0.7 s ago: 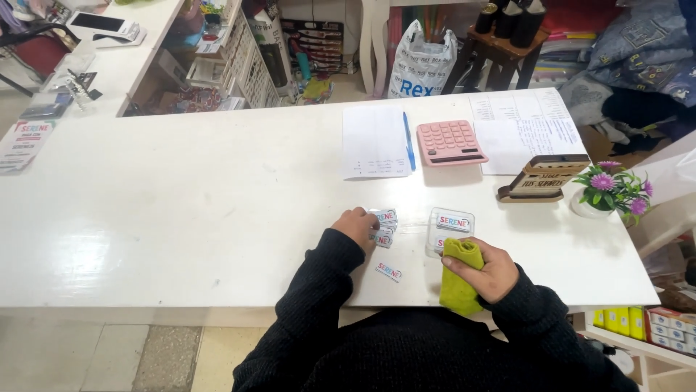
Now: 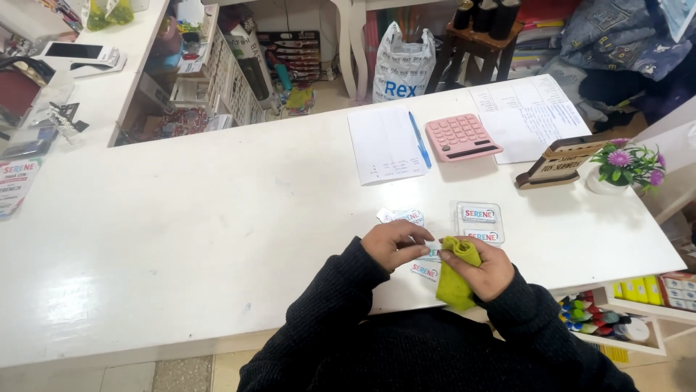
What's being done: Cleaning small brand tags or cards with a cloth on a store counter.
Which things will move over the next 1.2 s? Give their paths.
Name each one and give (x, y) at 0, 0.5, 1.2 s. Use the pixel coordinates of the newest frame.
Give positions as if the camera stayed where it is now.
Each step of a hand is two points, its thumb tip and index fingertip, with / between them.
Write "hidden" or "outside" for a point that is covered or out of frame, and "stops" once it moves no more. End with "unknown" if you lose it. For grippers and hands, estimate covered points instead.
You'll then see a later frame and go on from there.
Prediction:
lime green cloth: (457, 274) (442, 275) (443, 290)
small Serene brand tag: (432, 250) (416, 248) (434, 264)
left hand: (425, 248)/(429, 236) (402, 244)/(406, 234) (430, 267)/(433, 260)
right hand: (441, 259)/(447, 243) (426, 259)/(432, 245) (432, 278)/(438, 281)

